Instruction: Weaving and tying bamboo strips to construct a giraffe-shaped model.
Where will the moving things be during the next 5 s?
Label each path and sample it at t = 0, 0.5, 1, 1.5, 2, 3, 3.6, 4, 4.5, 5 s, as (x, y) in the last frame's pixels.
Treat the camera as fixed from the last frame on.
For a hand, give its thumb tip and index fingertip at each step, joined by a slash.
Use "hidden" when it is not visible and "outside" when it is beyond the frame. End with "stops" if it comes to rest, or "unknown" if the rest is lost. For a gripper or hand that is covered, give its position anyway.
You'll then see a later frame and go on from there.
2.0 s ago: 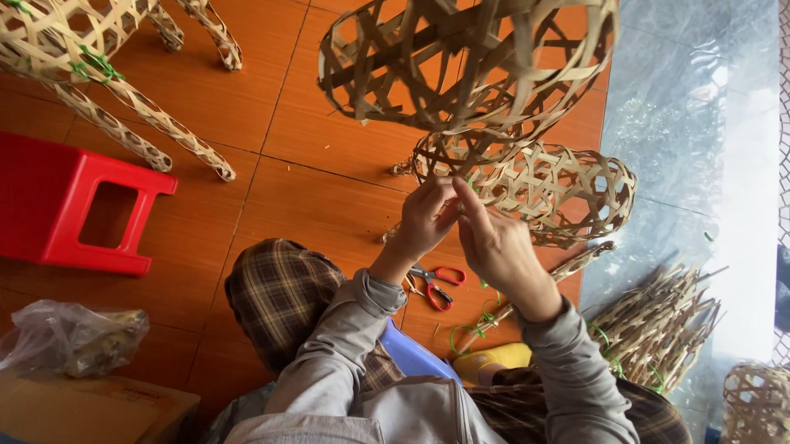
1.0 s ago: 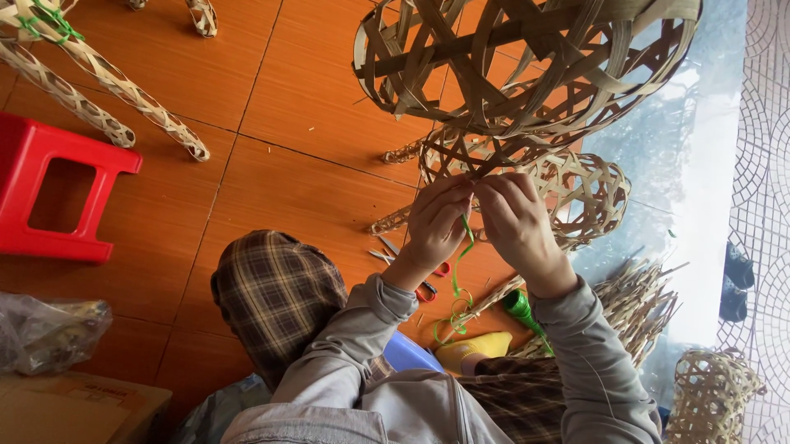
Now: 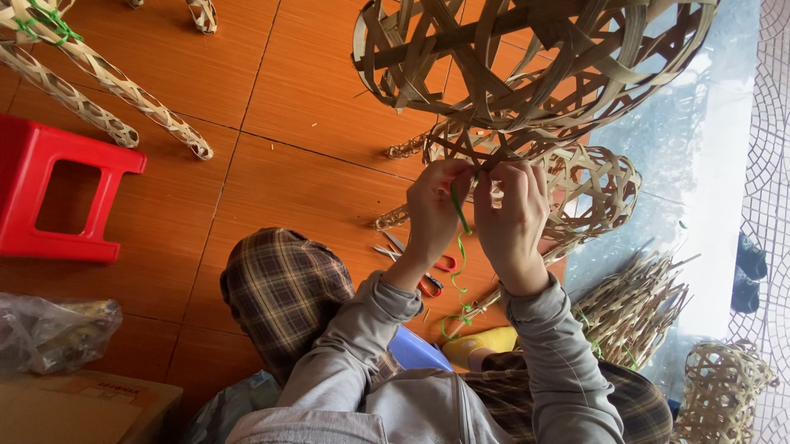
woven bamboo giraffe model: (525, 126) (525, 130) (524, 123) (521, 132) (521, 136) (520, 137) (532, 141) (533, 144) stops
length of green plastic ribbon: (462, 249) (464, 255) (460, 250) (468, 235) (464, 245) (438, 255) (458, 249) (457, 257) (501, 247) (544, 282)
left hand: (470, 176)/(470, 166) (467, 171)/(466, 167) (472, 181)/(471, 161) (469, 184)/(470, 175) (472, 184)/(459, 181) (466, 203)/(459, 207) (473, 199)/(472, 196) (472, 201)/(468, 201) (485, 210)/(492, 206) (480, 210)/(488, 203)
right hand: (484, 175)/(494, 175) (486, 172)/(495, 180) (489, 175)/(494, 175) (485, 188)/(488, 179) (497, 203)/(473, 172) (502, 185)/(512, 187) (504, 202)/(508, 201) (516, 206)/(519, 203) (480, 230)/(489, 221) (498, 223)/(505, 215)

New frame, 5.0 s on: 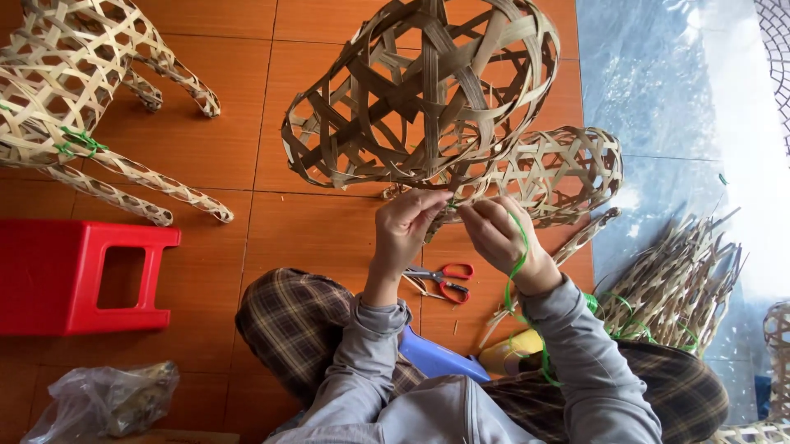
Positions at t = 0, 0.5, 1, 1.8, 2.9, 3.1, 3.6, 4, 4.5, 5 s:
woven bamboo giraffe model: (481, 142) (481, 145) (478, 140) (512, 163) stops
red-handled scissors: (441, 279) (441, 279) (441, 279) (441, 279) (448, 266) (447, 272) (448, 268) (459, 278) (438, 242) (439, 258)
length of green plastic ribbon: (518, 261) (482, 246) (525, 251) (430, 318) (405, 241) (398, 253) (410, 256) (422, 260) (425, 254) (394, 273)
left hand: (447, 208)/(451, 200) (442, 205)/(432, 195) (440, 208)/(437, 207) (447, 210)/(446, 210) (419, 183)/(423, 192) (419, 189)/(421, 194) (412, 190)/(413, 189) (400, 186)/(411, 181) (398, 177)/(410, 163) (378, 178)/(371, 167)
right hand: (465, 216)/(461, 208) (454, 214)/(452, 202) (472, 198)/(474, 192) (425, 297)/(415, 280) (454, 283)/(450, 263) (462, 297)/(453, 268) (451, 298)/(454, 271) (451, 279)/(443, 283) (460, 258)/(437, 254) (443, 270)/(439, 267)

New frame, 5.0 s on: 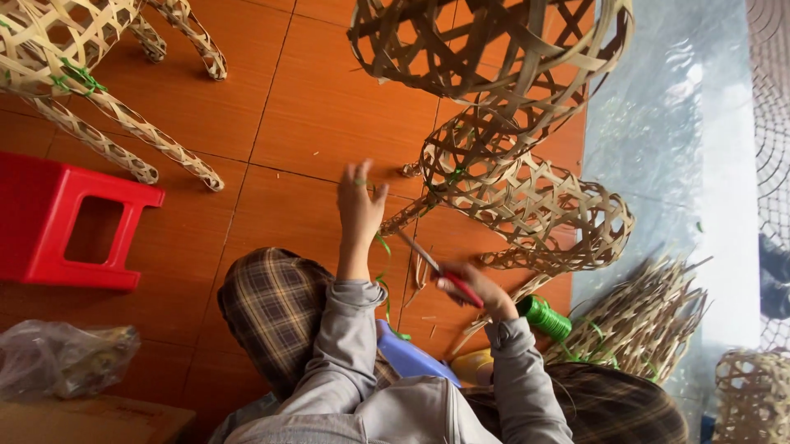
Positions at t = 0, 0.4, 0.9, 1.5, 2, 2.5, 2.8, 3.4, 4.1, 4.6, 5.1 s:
woven bamboo giraffe model: (506, 166) (505, 157) (507, 148) (506, 158) (500, 156) (504, 154) (527, 152) (532, 168) (532, 169) (549, 153) (546, 111)
red-handled scissors: (441, 271) (440, 236) (414, 176) (414, 172) (392, 208) (467, 284) (473, 293) (450, 326) stops
length of green plastic ribbon: (384, 277) (409, 316) stops
left hand: (389, 181)/(383, 169) (409, 209)/(409, 186) (423, 198)/(420, 209) (423, 203)/(415, 212) (431, 203)/(426, 206) (440, 205)/(433, 198) (431, 201)/(426, 193) (420, 207)/(413, 200) (425, 206)/(417, 199) (426, 192)/(406, 168) (466, 195)/(453, 164)
right hand: (440, 283)/(434, 279) (426, 261)/(431, 240) (392, 191)/(421, 174) (393, 187)/(421, 172) (388, 219)/(405, 205) (449, 273)/(464, 252) (460, 301)/(476, 295) (515, 232)/(521, 228) (518, 230)/(525, 224) (515, 231)/(522, 221) (457, 296)/(466, 303)

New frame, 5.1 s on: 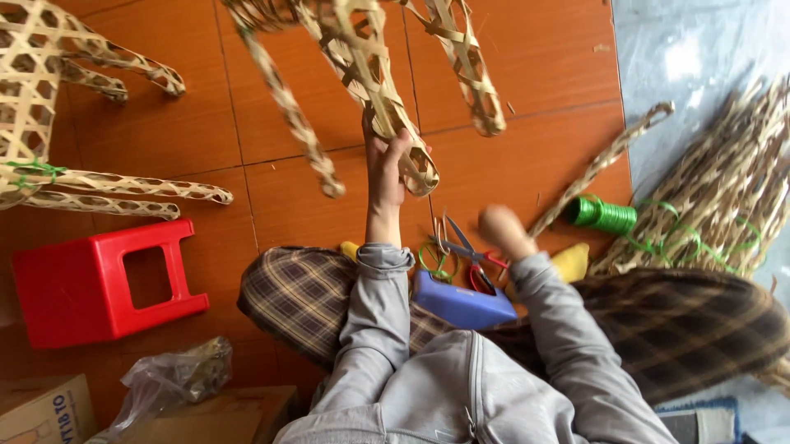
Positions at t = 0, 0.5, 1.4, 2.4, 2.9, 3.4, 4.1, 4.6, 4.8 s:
woven bamboo giraffe model: (358, 31) (325, 26) (351, 38) (384, 47) (384, 30) (397, 16) (437, 29) (374, 38) (393, 55)
red-handled scissors: (476, 259) (472, 255) (475, 231) (446, 212) (448, 205) (555, 172) (522, 162) (524, 173) (514, 170)
left hand: (408, 134)/(388, 100) (372, 130)/(388, 121) (354, 140)/(367, 115) (379, 132)/(392, 112) (391, 135)/(397, 121) (350, 141)/(385, 142) (370, 146)/(403, 163) (381, 161)/(392, 149) (425, 176)/(432, 167)
right hand: (473, 226)/(486, 229) (469, 263)/(471, 258) (465, 244)/(483, 222) (430, 231)/(448, 206) (443, 213)/(458, 209) (536, 180)/(552, 168) (511, 173)/(526, 159) (508, 178)/(505, 178) (505, 177)/(495, 166)

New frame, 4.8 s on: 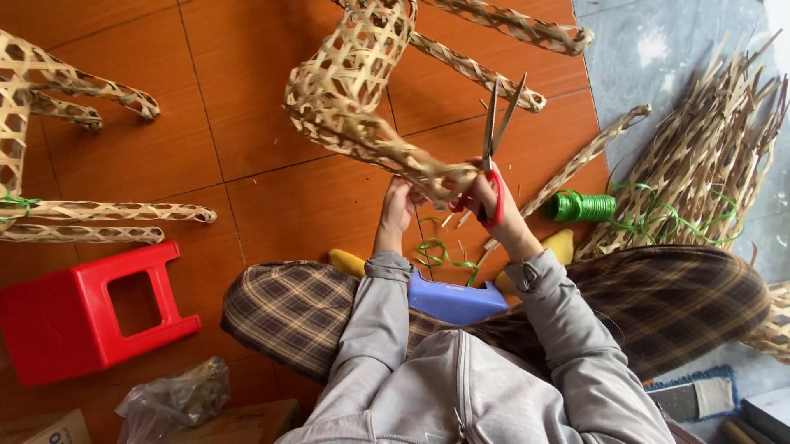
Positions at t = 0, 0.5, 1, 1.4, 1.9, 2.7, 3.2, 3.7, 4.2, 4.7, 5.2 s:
woven bamboo giraffe model: (358, 62) (377, 67) (339, 46) (332, 46) (349, 57) (397, 71) (402, 77) (391, 87) (378, 94) (389, 65) (387, 48)
red-handled scissors: (488, 166) (486, 171) (472, 247) (460, 229) (461, 204) (507, 213) (508, 225) (509, 236) stops
left hand: (405, 179)/(410, 169) (423, 188)/(444, 143) (418, 170)/(398, 135) (417, 177)/(398, 139) (433, 181)/(420, 145) (449, 193)/(468, 168) (418, 190)/(425, 166) (418, 184)/(427, 162) (418, 183)/(423, 157) (401, 159)/(412, 146) (390, 164)/(360, 129)
right hand: (479, 174)/(469, 164) (469, 184)/(476, 160) (475, 275)/(454, 260) (450, 258)/(438, 245) (481, 205)/(443, 228) (497, 213)/(505, 217) (472, 203)/(475, 170) (465, 203)/(469, 164) (473, 196)/(498, 167) (460, 196)/(482, 180) (607, 142)/(603, 145)

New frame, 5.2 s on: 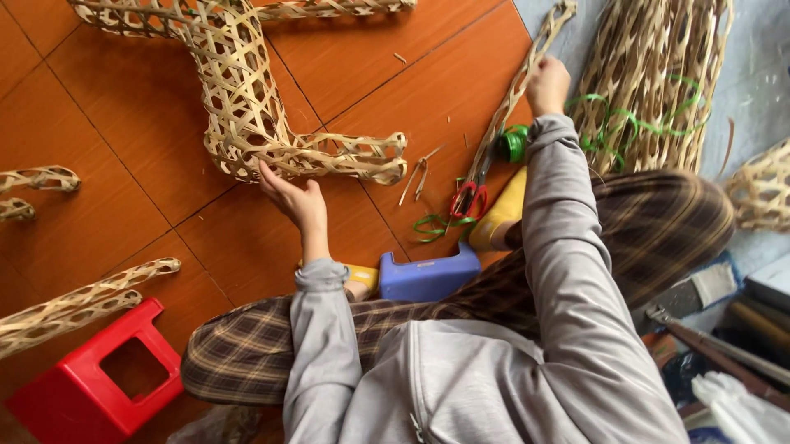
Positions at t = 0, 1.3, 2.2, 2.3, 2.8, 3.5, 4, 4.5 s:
woven bamboo giraffe model: (237, 80) (226, 143) (226, 143) (226, 143) (226, 143) (241, 149) stops
thin bamboo strip: hidden (411, 166) (388, 191) (352, 188) (424, 205) (413, 183) (409, 172) (409, 177)
bundle of woven bamboo tubes: (648, 86) (531, 115) (572, 97) (571, 94) (534, 105) stops
woven bamboo tube: hidden (400, 116) (374, 111) (371, 110) (355, 107) stops
left hand: (310, 180)/(262, 160) (374, 178)/(379, 174) (336, 182)/(345, 179) (302, 185)/(312, 181) (410, 187)/(417, 182) (401, 184)/(385, 171) (393, 183)/(384, 172) (398, 185)/(394, 178)
right hand: (530, 70)/(529, 74) (398, 173)/(399, 173) (471, 124)/(470, 124) (471, 118)/(477, 106) (397, 185)/(395, 182) (419, 184)/(421, 186) (412, 182)/(415, 183) (409, 183)/(414, 182)

